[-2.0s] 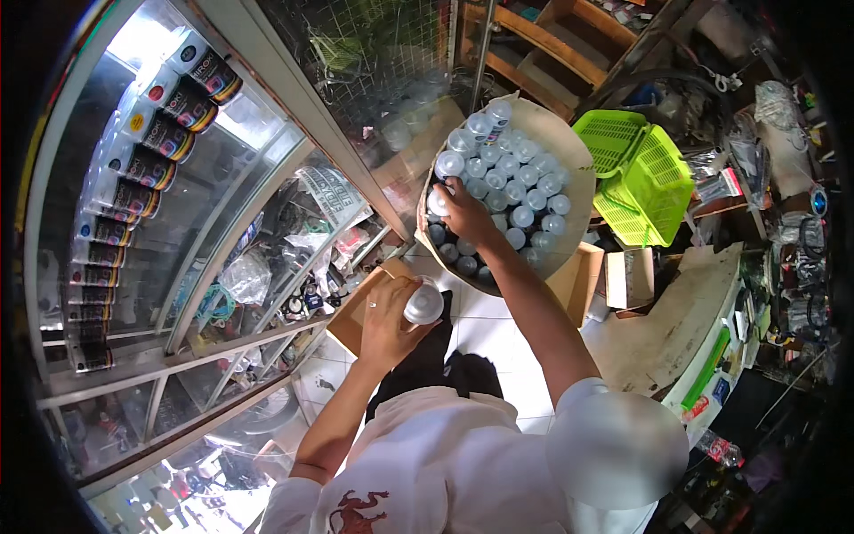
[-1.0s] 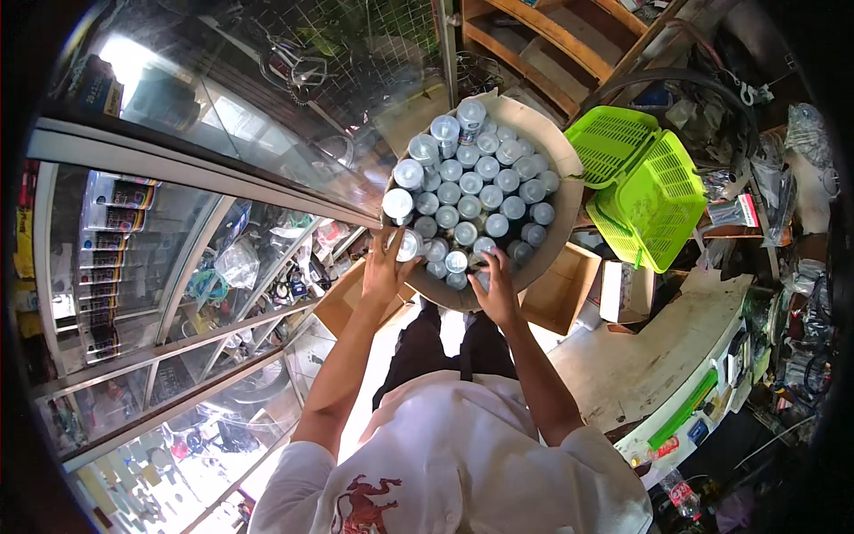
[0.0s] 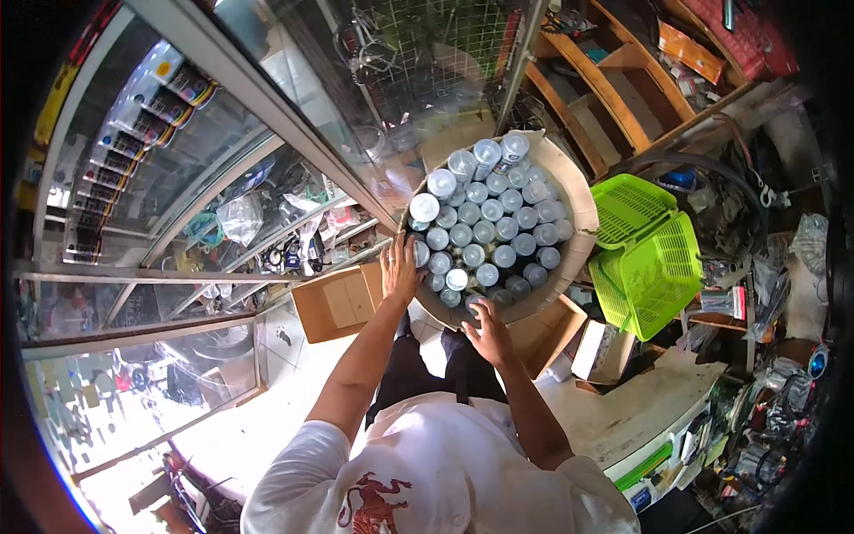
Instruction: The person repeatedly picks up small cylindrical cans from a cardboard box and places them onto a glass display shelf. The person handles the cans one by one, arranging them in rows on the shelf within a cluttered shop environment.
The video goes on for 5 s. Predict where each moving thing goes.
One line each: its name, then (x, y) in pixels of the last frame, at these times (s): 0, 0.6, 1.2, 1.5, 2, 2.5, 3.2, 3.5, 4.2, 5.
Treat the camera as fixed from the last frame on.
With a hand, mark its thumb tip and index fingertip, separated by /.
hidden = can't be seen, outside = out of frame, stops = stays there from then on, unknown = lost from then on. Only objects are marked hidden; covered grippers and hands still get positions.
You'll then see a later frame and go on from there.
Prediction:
spray paint can with clear cap: hidden hidden (71, 270) (71, 270) (80, 260) (75, 274) (155, 380) (272, 416) (442, 426) (555, 184)
spray paint can with clear cap: hidden hidden (77, 265) (77, 265) (77, 265) (75, 269) (81, 277) (99, 352) (350, 366) (430, 261)
left hand: (426, 272)/(410, 235) (320, 355)/(301, 334) (195, 382)/(177, 372) (153, 372)/(136, 363) (113, 354)/(101, 345) (77, 289)/(66, 286) (74, 282)/(63, 285) (88, 365)/(72, 360) (349, 392)/(349, 359) (434, 283)/(439, 239)
right hand: (465, 323)/(473, 303) (343, 334)/(344, 310) (212, 370)/(203, 351) (157, 354)/(146, 334) (84, 266)/(73, 244) (82, 278)/(74, 266) (173, 389)/(169, 377) (277, 417)/(289, 409) (434, 426)/(473, 421) (544, 188)/(579, 179)

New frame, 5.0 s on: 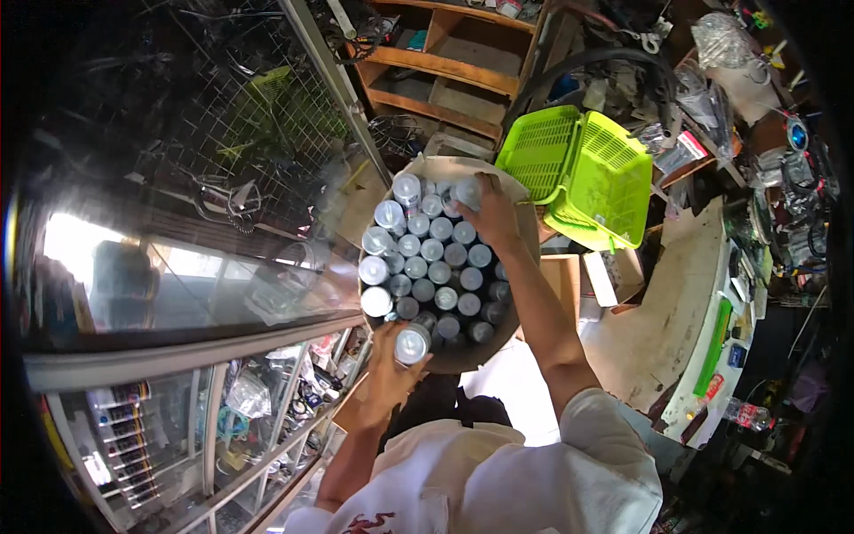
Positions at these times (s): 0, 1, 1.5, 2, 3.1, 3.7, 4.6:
spray paint can with clear cap: (463, 195) (436, 177) (432, 168) (446, 169) (438, 173) stops
spray paint can with clear cap: (412, 343) (435, 358) (440, 360) (417, 354) (416, 344) (417, 353) (417, 353)
left hand: (428, 359)/(404, 324) (450, 365)/(424, 343) (456, 365)/(426, 348) (430, 360)/(400, 345) (421, 349)/(391, 344) (447, 354)/(395, 357) (305, 512)/(284, 510)
right hand: (457, 206)/(480, 173) (437, 190)/(443, 159) (430, 181)/(435, 146) (443, 197)/(453, 167) (455, 345)/(437, 328) (471, 364)/(461, 349) (113, 373)/(93, 348)

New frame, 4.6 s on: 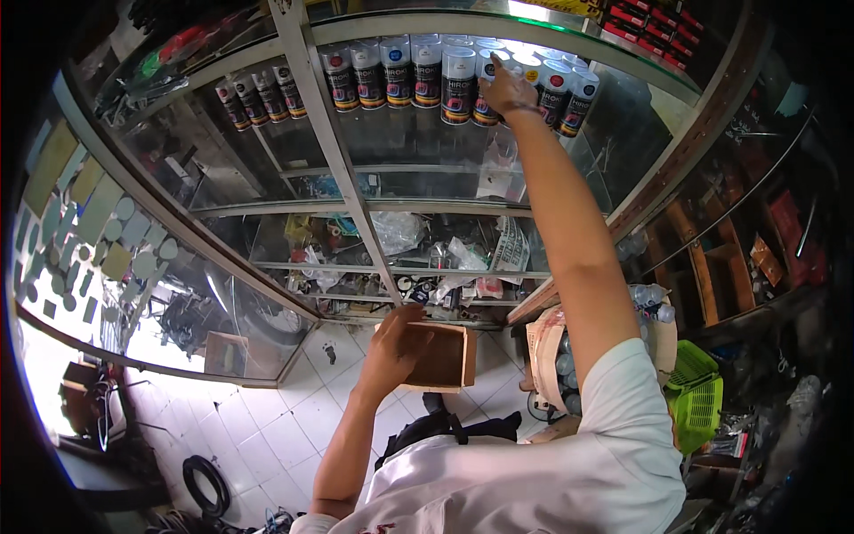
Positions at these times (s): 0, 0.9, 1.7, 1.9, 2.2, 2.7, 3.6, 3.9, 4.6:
spray paint can with clear cap: (490, 88) (589, 306) (668, 341) (666, 327) (661, 311) (662, 319) (656, 326) (656, 318) (661, 318)
spray paint can with clear cap: (458, 85) (446, 84) (515, 319) (556, 345) (589, 367) (609, 391) (611, 391) (603, 386) (570, 378)
left hand: (424, 335)/(419, 310) (461, 76)/(442, 53) (525, 335)/(496, 293) (560, 365)/(556, 323) (593, 389)/(588, 347) (610, 415)/(609, 378) (606, 414)/(609, 380) (598, 405)/(598, 372) (565, 393)/(567, 367)
right hand: (477, 80)/(492, 57) (572, 338)/(616, 314) (660, 338)/(678, 337) (659, 323)/(674, 323) (654, 313)/(671, 308) (657, 330)/(669, 311) (652, 336)/(665, 320) (650, 319)/(663, 312) (610, 397)/(624, 389)

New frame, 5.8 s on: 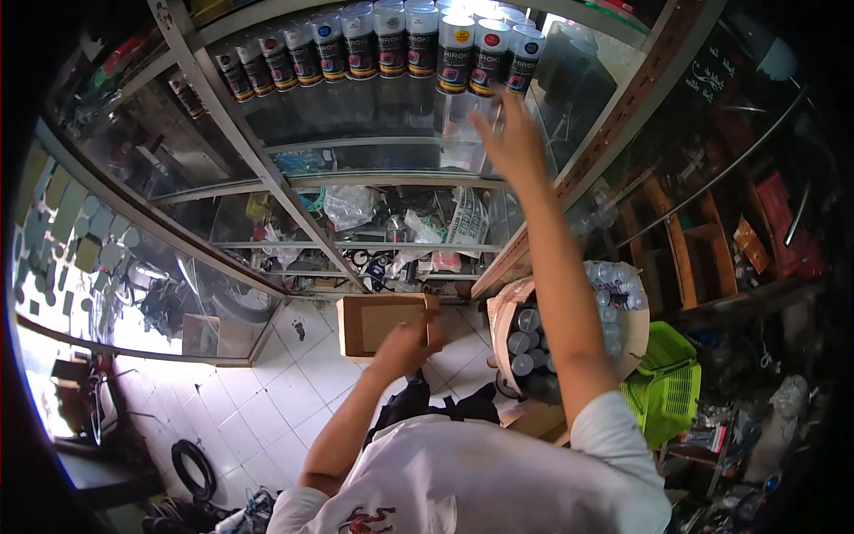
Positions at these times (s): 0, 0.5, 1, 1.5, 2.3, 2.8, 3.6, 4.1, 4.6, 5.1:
spray paint can with red-dot cap: (488, 57) (487, 62) (527, 179) (601, 369) (634, 316) stops
spray paint can with yellow-dot cap: (454, 55) (454, 55) (449, 51) (446, 64) (560, 365) (564, 383) (560, 388) (556, 378) (548, 373) (545, 376)
left hand: (444, 345)/(435, 318) (363, 269)/(360, 238) (463, 58)/(444, 21) (447, 59)/(415, 26) (535, 387)/(534, 341) (542, 401)/(552, 372) (537, 412)/(540, 383) (529, 396)/(541, 369) (533, 393)/(535, 365) (524, 393)/(530, 369)
right hand: (474, 115)/(495, 90) (476, 63)/(510, 51) (520, 213)/(582, 175) (592, 373)/(627, 371) (625, 315)/(643, 313) (594, 351)/(601, 346) (500, 381)/(494, 377) (530, 392)/(526, 378) (524, 394)/(526, 377) (536, 388)/(545, 369)

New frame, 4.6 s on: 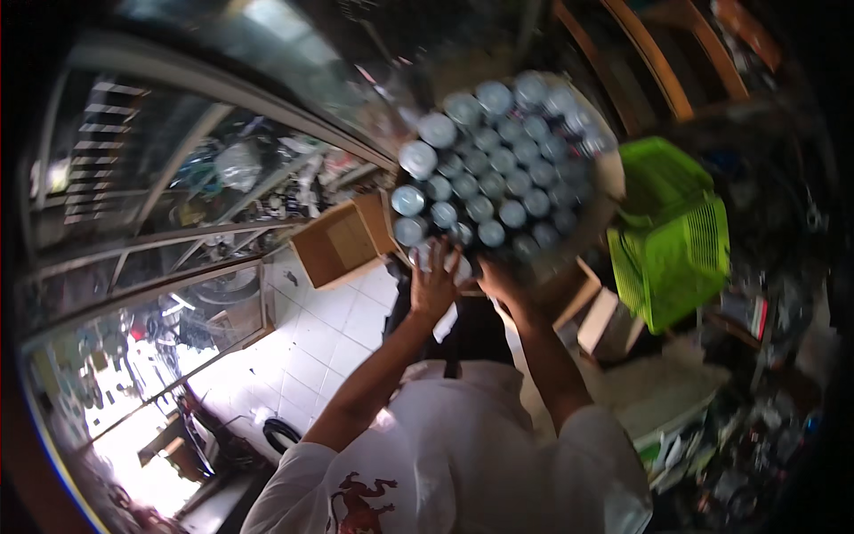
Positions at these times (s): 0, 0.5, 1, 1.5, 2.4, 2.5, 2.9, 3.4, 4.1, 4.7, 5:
spray paint can with clear cap: outside outside outside outside (395, 326) (462, 333) (606, 222) (608, 173) stops
spray paint can with clear cap: hidden hidden (112, 68) (112, 68) (184, 2) outside (140, 39) (205, 281) (483, 289) (473, 282) (487, 286)
left hand: (469, 281)/(458, 247) (460, 283)/(458, 252) (399, 284)/(398, 251) (222, 306)/(212, 282) outside outside (159, 29)/(138, 22) (203, 305)/(141, 284) (481, 309)/(484, 275) (470, 307)/(481, 276) (488, 313)/(486, 267)
right hand: (476, 277)/(475, 254) (476, 272)/(484, 244) (214, 186)/(226, 143) outside (373, 352)/(444, 339) (441, 344)/(514, 341) (590, 219)/(632, 218) (593, 173)/(627, 166) (595, 178)/(623, 165) (573, 223)/(608, 208) (540, 256)/(569, 243)

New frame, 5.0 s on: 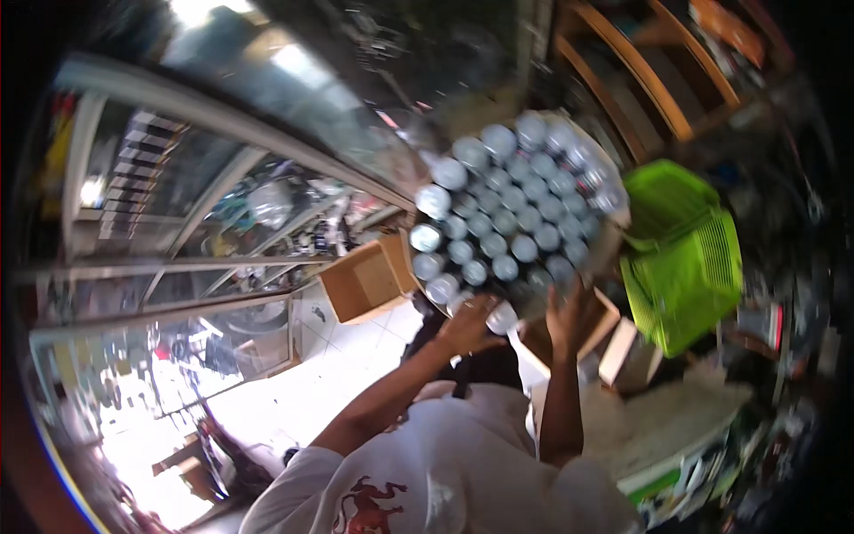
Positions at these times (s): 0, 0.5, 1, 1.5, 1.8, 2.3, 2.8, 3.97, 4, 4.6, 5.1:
spray paint can with clear cap: hidden hidden (187, 89) (217, 72) (178, 115) (387, 310) (614, 236) (609, 227) (609, 227) hidden hidden
spray paint can with clear cap: hidden hidden hidden hidden (190, 77) (193, 70) (179, 218) (532, 310) (532, 309) hidden hidden
left hand: (503, 342)/(500, 299) (464, 325)/(462, 288) (239, 283)/(228, 265) (190, 219)/(179, 204) (193, 85)/(179, 75) (195, 62)/(170, 59) (164, 232)/(130, 220) (521, 331)/(544, 298) (522, 331)/(543, 296) (462, 303)/(460, 264) (222, 284)/(207, 267)
right hand: (551, 287)/(579, 272) (503, 256)/(506, 242) (200, 114)/(202, 87) (199, 50)/(201, 26) (198, 124)/(186, 85) (388, 354)/(427, 334) (602, 233)/(633, 226) (543, 315)/(548, 306) (544, 314)/(548, 304) (498, 259)/(504, 247) (191, 181)/(197, 160)

